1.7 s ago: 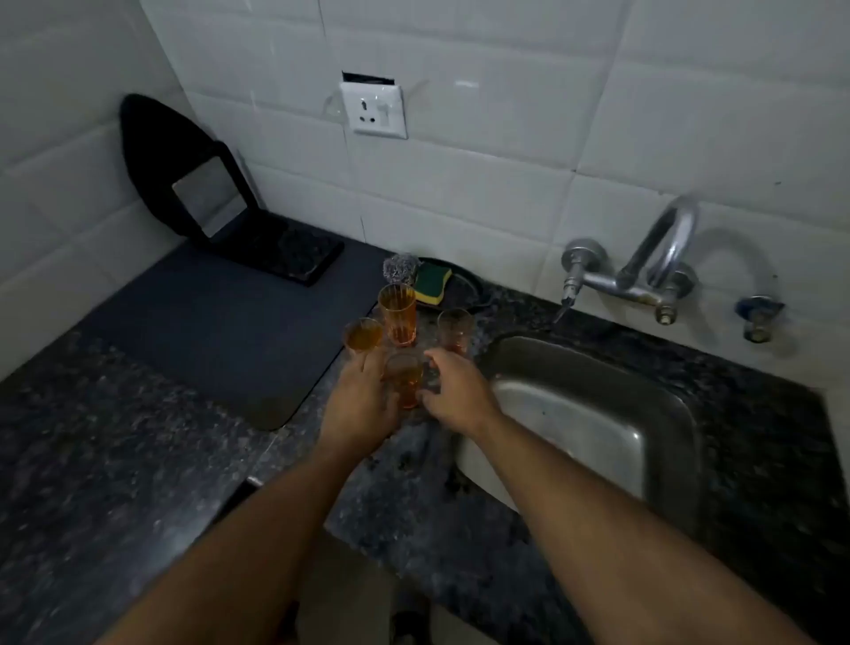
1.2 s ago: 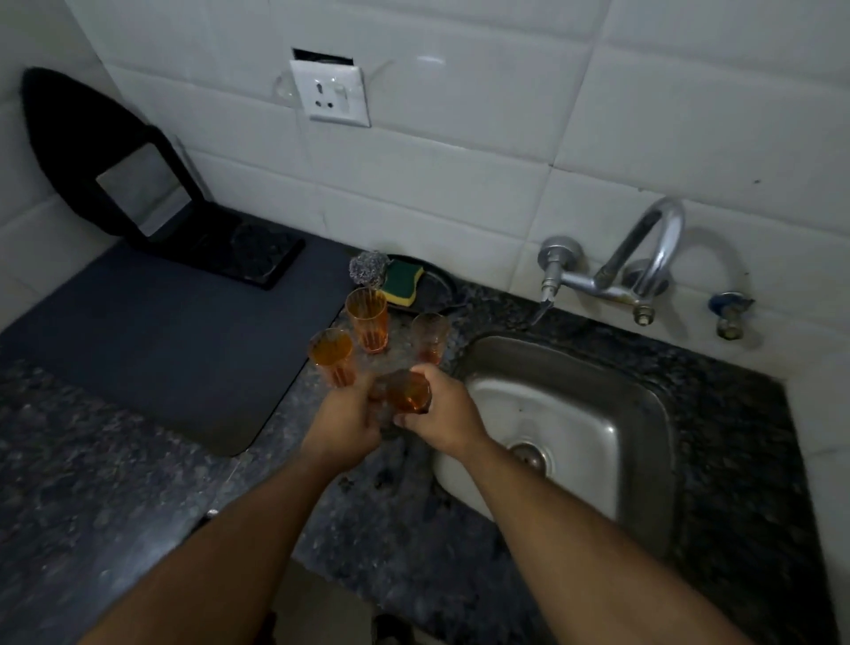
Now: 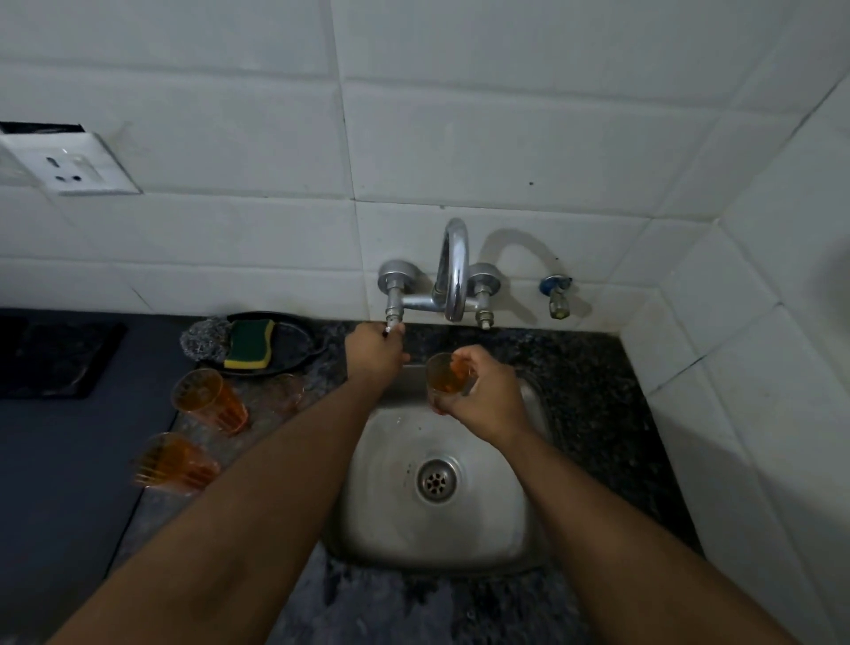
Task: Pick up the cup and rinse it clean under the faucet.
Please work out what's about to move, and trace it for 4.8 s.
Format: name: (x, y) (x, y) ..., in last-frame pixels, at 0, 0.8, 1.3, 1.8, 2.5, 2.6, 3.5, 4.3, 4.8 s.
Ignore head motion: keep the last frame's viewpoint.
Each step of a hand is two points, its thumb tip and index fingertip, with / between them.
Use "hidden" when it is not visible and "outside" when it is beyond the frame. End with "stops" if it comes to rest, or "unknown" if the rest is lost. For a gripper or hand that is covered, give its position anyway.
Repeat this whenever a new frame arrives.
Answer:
small clear glass cup: (448, 379) (425, 391) (408, 409) (408, 396) (418, 403) (420, 417) (420, 413) (441, 416) (428, 447)
left hand: (397, 322)/(402, 341) (423, 422)/(429, 384) (385, 435)/(407, 409) (411, 429)/(410, 391) (422, 438)/(422, 406) (407, 460)/(424, 425) (409, 454)/(427, 418) (436, 450)/(454, 403) (424, 434)/(426, 451)
right hand: (429, 398)/(449, 361) (427, 412)/(438, 378) (423, 421)/(413, 416) (412, 414)/(410, 409) (428, 428)/(421, 422) (434, 434)/(424, 428) (438, 426)/(429, 433) (447, 440)/(447, 439) (435, 431)/(431, 421)

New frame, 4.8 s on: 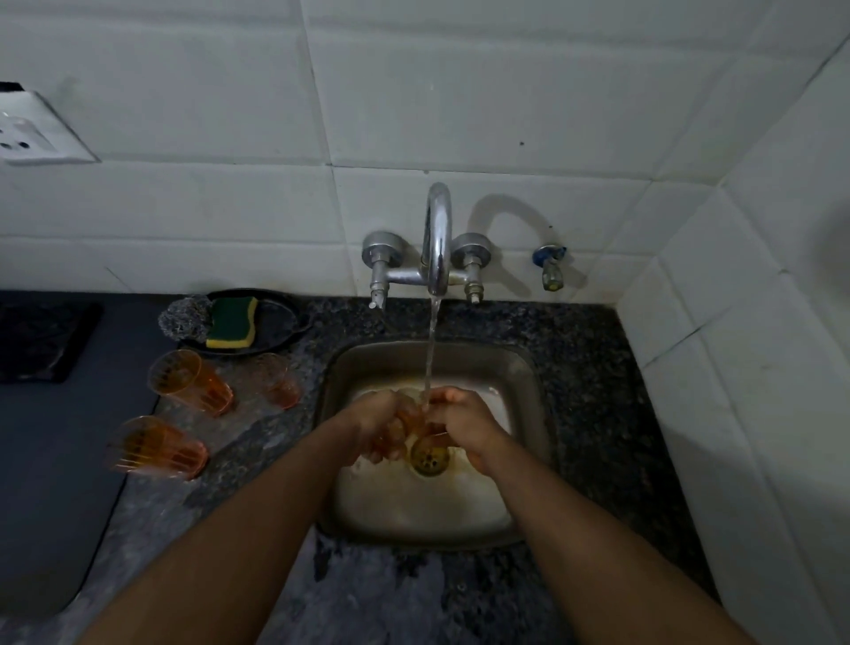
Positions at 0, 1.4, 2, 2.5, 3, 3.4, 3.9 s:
small clear glass cup: (416, 426) (415, 393) (412, 390) (410, 402) (415, 402) (415, 397) (417, 408)
left hand: (412, 413)/(414, 429) (409, 434)/(421, 404) (420, 399)/(410, 387) (412, 439)/(411, 414) (421, 431)/(423, 399) (426, 419)/(422, 401) (400, 451)/(416, 420)
right hand: (423, 410)/(419, 399) (408, 424)/(429, 416) (395, 414)/(407, 420) (407, 432)/(409, 416) (408, 429)/(430, 410) (405, 424)/(424, 409) (439, 423)/(430, 419)

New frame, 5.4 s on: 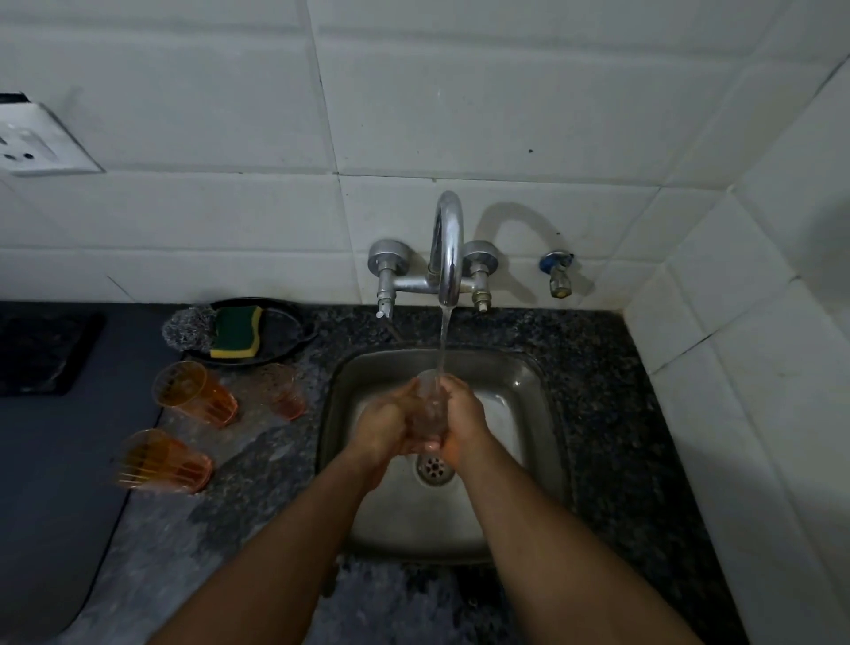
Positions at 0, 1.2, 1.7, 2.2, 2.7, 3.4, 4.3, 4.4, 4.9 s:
left hand: (426, 403)/(429, 380) (413, 379)/(424, 385) (405, 371)/(414, 388) (414, 362)/(425, 383) (433, 380)/(428, 390) (423, 397)/(417, 394) (403, 366)/(435, 400) (401, 377)/(433, 407) (406, 385)/(437, 407)
right hand: (434, 379)/(425, 385) (415, 400)/(415, 401) (416, 415)/(415, 403) (431, 374)/(424, 390) (459, 361)/(435, 395) (442, 374)/(424, 401) (438, 381)/(429, 396) (432, 370)/(424, 395) (434, 386)/(429, 391)

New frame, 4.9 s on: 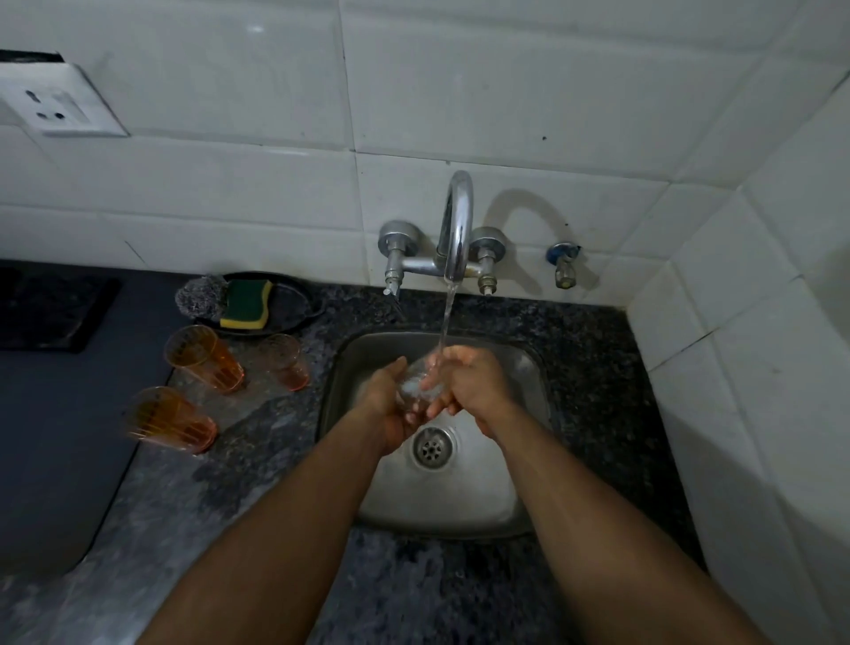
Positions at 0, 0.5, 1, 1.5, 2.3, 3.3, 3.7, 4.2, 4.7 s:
small clear glass cup: (421, 383) (427, 368) (438, 356) (434, 354) (441, 362) (434, 399) (422, 401) (429, 394) (408, 399)
left hand: (408, 362)/(437, 385) (412, 349)/(446, 376) (442, 358)/(447, 346) (418, 365)/(432, 371) (407, 301)/(385, 290) (416, 355)/(413, 375) (419, 383)/(433, 400) (410, 391)/(427, 408) (356, 460)/(350, 411)
right hand: (435, 363)/(430, 367) (431, 361)/(445, 359) (449, 333)/(426, 349) (424, 377)/(446, 326) (429, 396)/(448, 337) (434, 419)/(427, 389) (425, 418)/(437, 363) (417, 426)/(429, 380) (395, 424)/(411, 380)

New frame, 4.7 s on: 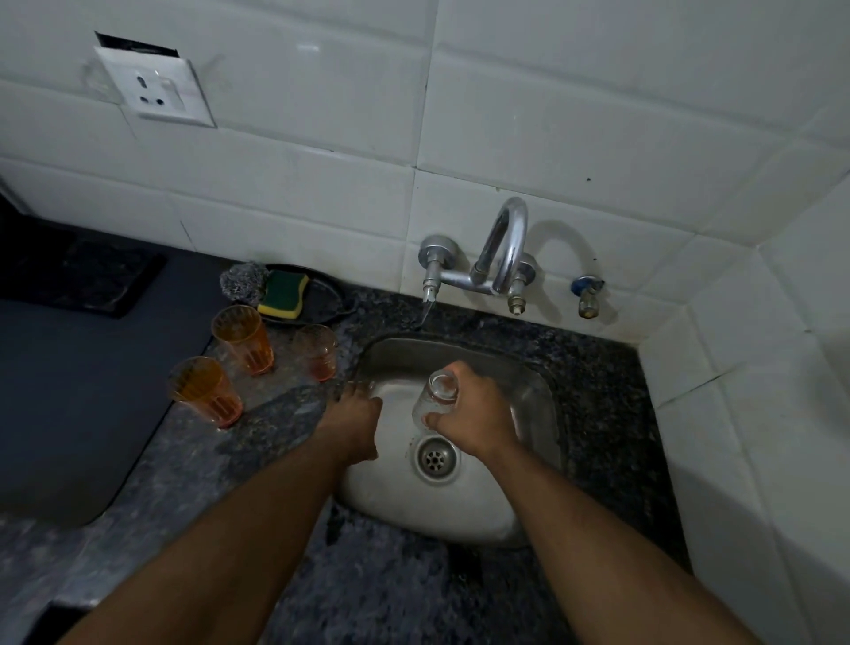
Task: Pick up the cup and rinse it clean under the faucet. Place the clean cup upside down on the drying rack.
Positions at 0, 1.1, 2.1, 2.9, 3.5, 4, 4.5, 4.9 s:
small clear glass cup: (437, 399) (429, 399) (304, 460) (52, 330) (53, 226) (65, 227) (72, 232) (72, 232)
left hand: (373, 454)/(371, 407) (367, 454)/(361, 396) (233, 502)/(239, 500) (36, 385)/(26, 361) (58, 346)/outside (59, 352)/(11, 313) (58, 349)/outside (81, 360)/(71, 357)
right hand: (422, 421)/(441, 382) (412, 418)/(433, 380) (271, 507)/(291, 444) (14, 356)/(40, 313) (28, 245)/(42, 212) (46, 243)/(61, 213) (56, 253)/(72, 197) (65, 299)/(85, 251)

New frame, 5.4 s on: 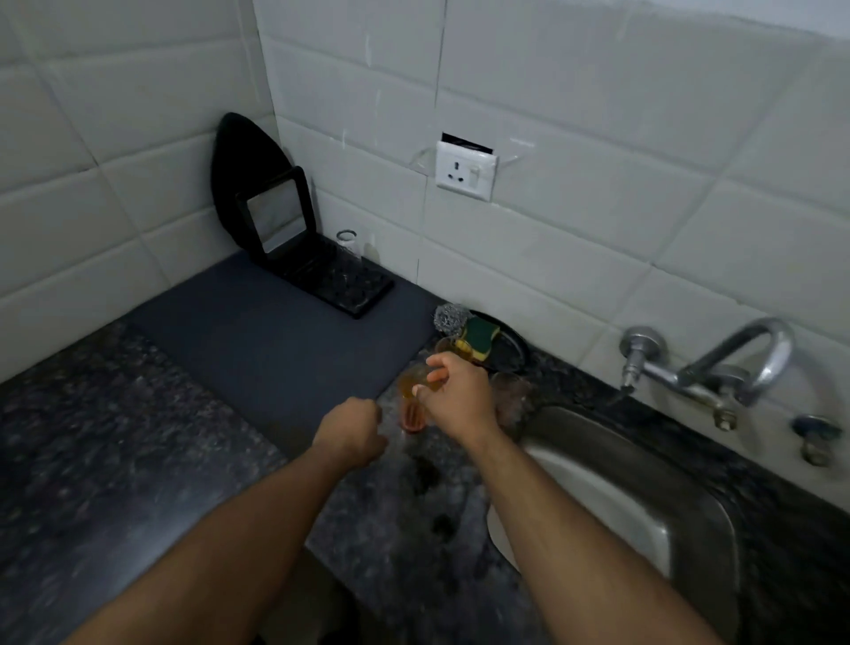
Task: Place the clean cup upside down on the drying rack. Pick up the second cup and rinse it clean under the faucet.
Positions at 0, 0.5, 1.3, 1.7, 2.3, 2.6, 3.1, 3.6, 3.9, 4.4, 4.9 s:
small clear glass cup: (510, 398) (510, 398) (525, 404) (651, 446) (662, 460) (638, 439) (617, 435) (615, 442) (615, 445) (624, 446) (622, 452)
metal faucet handle: (622, 394) (622, 394) (622, 394) (624, 386) (635, 381) stops
left hand: (383, 435)/(371, 426) (478, 472)/(473, 452) (486, 434)/(480, 426) (640, 398)/(609, 398) (615, 423)/(609, 424) (625, 470)/(640, 440) (594, 447)/(610, 436) (600, 464)/(621, 440) (601, 470)/(621, 445) (627, 472)/(635, 438) (610, 479)/(634, 452)
right hand: (414, 387)/(427, 363) (496, 430)/(511, 410) (507, 413)/(533, 393) (636, 447)/(663, 432) (648, 464)/(677, 445) (638, 453)/(675, 416) (640, 461)/(638, 457) (643, 462)/(639, 452) (637, 466)/(635, 455) (636, 462)/(636, 452) (651, 468)/(640, 462)

